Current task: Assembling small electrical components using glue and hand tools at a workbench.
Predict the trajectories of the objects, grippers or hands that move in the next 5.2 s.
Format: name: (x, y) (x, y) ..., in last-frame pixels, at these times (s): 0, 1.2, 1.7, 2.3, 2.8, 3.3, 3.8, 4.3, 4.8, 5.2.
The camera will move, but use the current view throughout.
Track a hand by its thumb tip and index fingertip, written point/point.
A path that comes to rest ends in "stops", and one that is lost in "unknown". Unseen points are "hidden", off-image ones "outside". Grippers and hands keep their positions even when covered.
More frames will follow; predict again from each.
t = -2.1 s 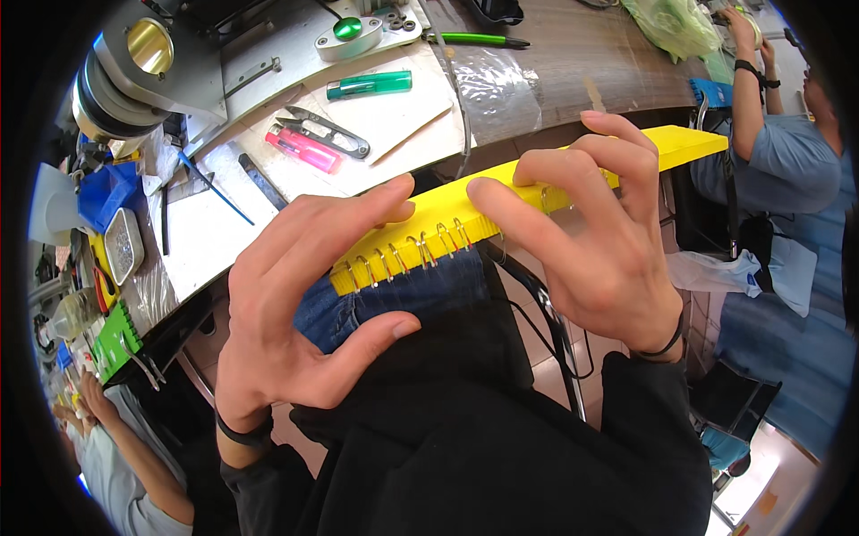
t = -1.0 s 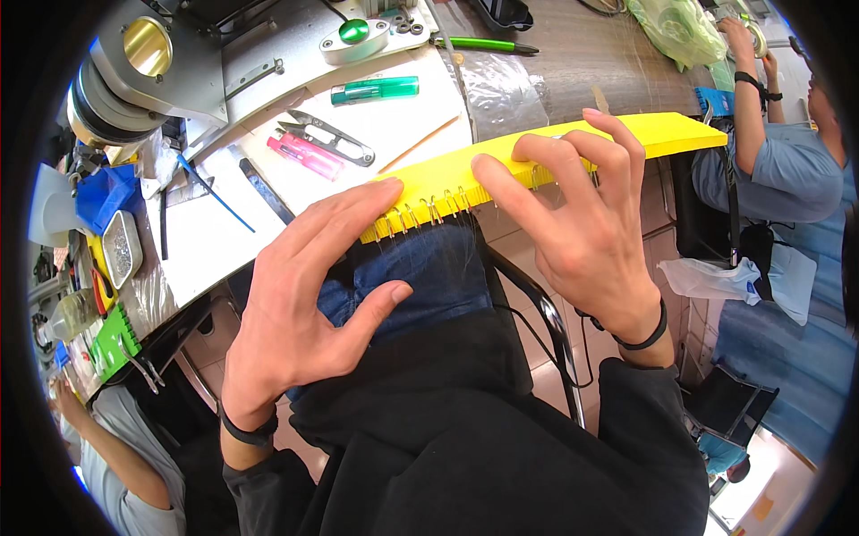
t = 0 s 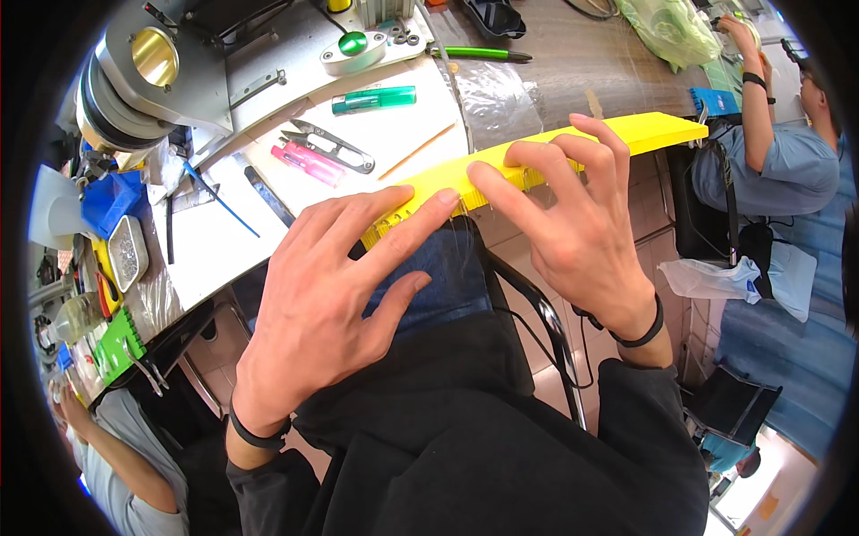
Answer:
yellow notched plastic board: (534, 158) (661, 121) (577, 104) (576, 94) stops
left hand: (397, 281)/(444, 205) (281, 271)/(275, 231) (256, 282)/(251, 249) (181, 266)/(174, 238) (87, 187)/(66, 175) (108, 142)/(104, 140) (110, 193)/(99, 180) unknown
right hand: (518, 202)/(494, 176) (678, 154)/(670, 123) (577, 148)/(564, 126) (645, 149)/(659, 116) (277, 392)/(280, 343) (156, 306)/(165, 299) (127, 163)/(124, 168) (144, 157)/(147, 170) (143, 157)/(141, 161) (142, 174)/(142, 176)

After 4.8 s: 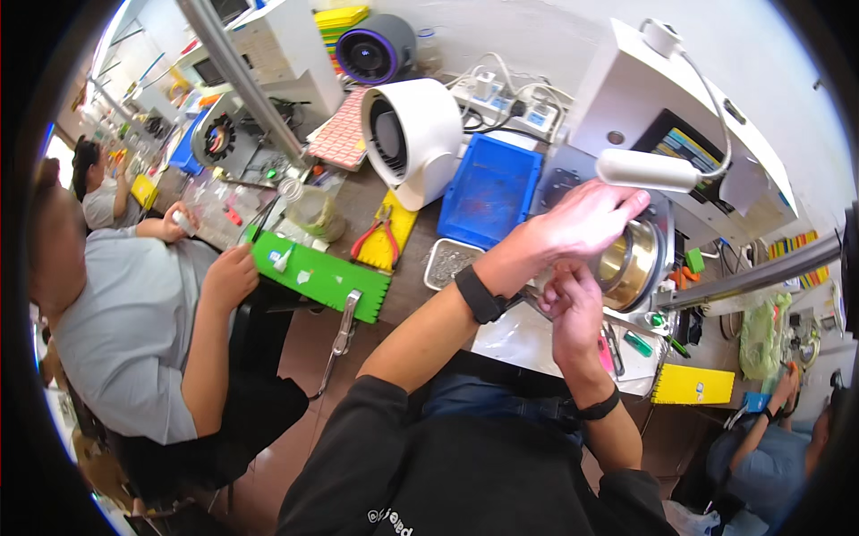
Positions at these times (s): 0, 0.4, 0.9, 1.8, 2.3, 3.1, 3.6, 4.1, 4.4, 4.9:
white glue bottle with blue tip: (784, 286) (784, 286) (784, 286) (784, 272) (800, 308) (799, 307) (806, 329) (793, 289) (783, 268) (775, 256)
left hand: (644, 197)/(633, 204) (632, 185)/(622, 204) (512, 211)/(515, 206) (448, 247)/(452, 248) unknown
right hand: (562, 267)/(557, 266) (536, 260)/(531, 259) (599, 331)/(584, 331) (790, 274)/(786, 270) (798, 340)/(793, 318) (795, 336)/(791, 308) (813, 342)/(809, 335) (795, 284)/(795, 295) (784, 261)/(785, 276) (765, 257)/(766, 270)

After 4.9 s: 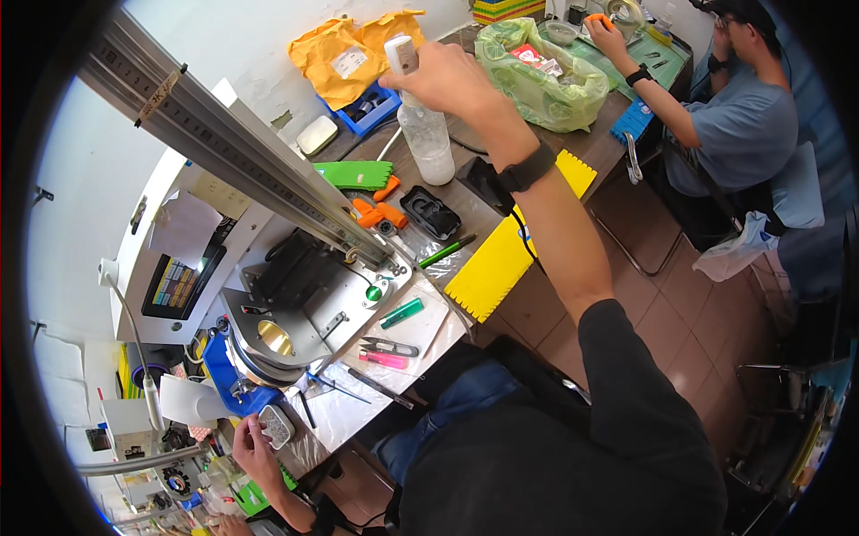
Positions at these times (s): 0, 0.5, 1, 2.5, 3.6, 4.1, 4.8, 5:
left hand: (249, 420)/(254, 416) (259, 424)/(263, 421) (262, 438)/(267, 435) (266, 443)/(270, 440) (272, 446)/(277, 443) stops
right hand: (382, 84)/(422, 71) (332, 121)/(340, 147) (324, 138)/(329, 167) (228, 196)/(250, 201) (232, 224)/(252, 220) (246, 223)/(264, 216) (292, 143)/(309, 134) (301, 156)/(316, 147)

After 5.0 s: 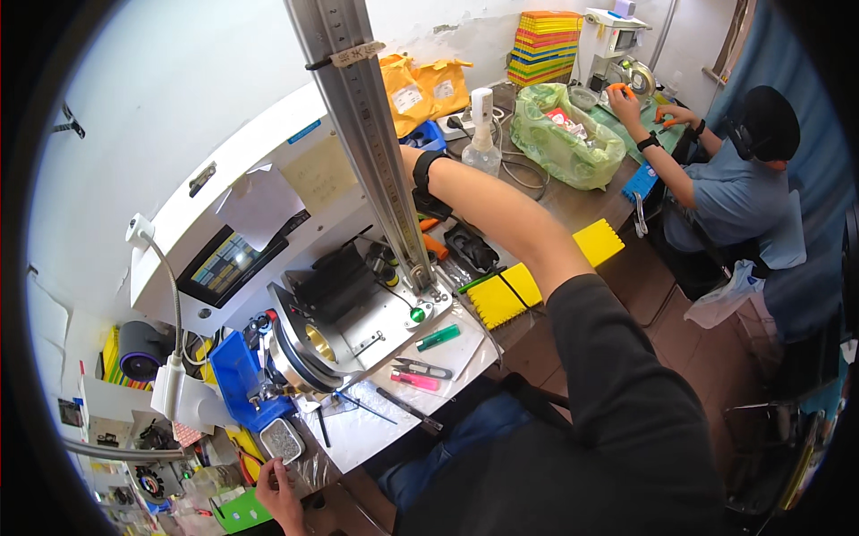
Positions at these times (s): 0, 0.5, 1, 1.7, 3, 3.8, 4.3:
left hand: (276, 457)/(280, 455) (279, 445)/(282, 442) (280, 442)/(283, 439) (280, 447)/(284, 443) (269, 441)/(271, 435) (287, 364)/(275, 366) (280, 365)/(274, 364)
right hand: (359, 163)/(372, 158) (409, 135)/(413, 127) (428, 140)/(426, 128) (379, 158)/(386, 148) (394, 118)/(389, 122) (450, 162)/(442, 170) (435, 150)/(437, 148)

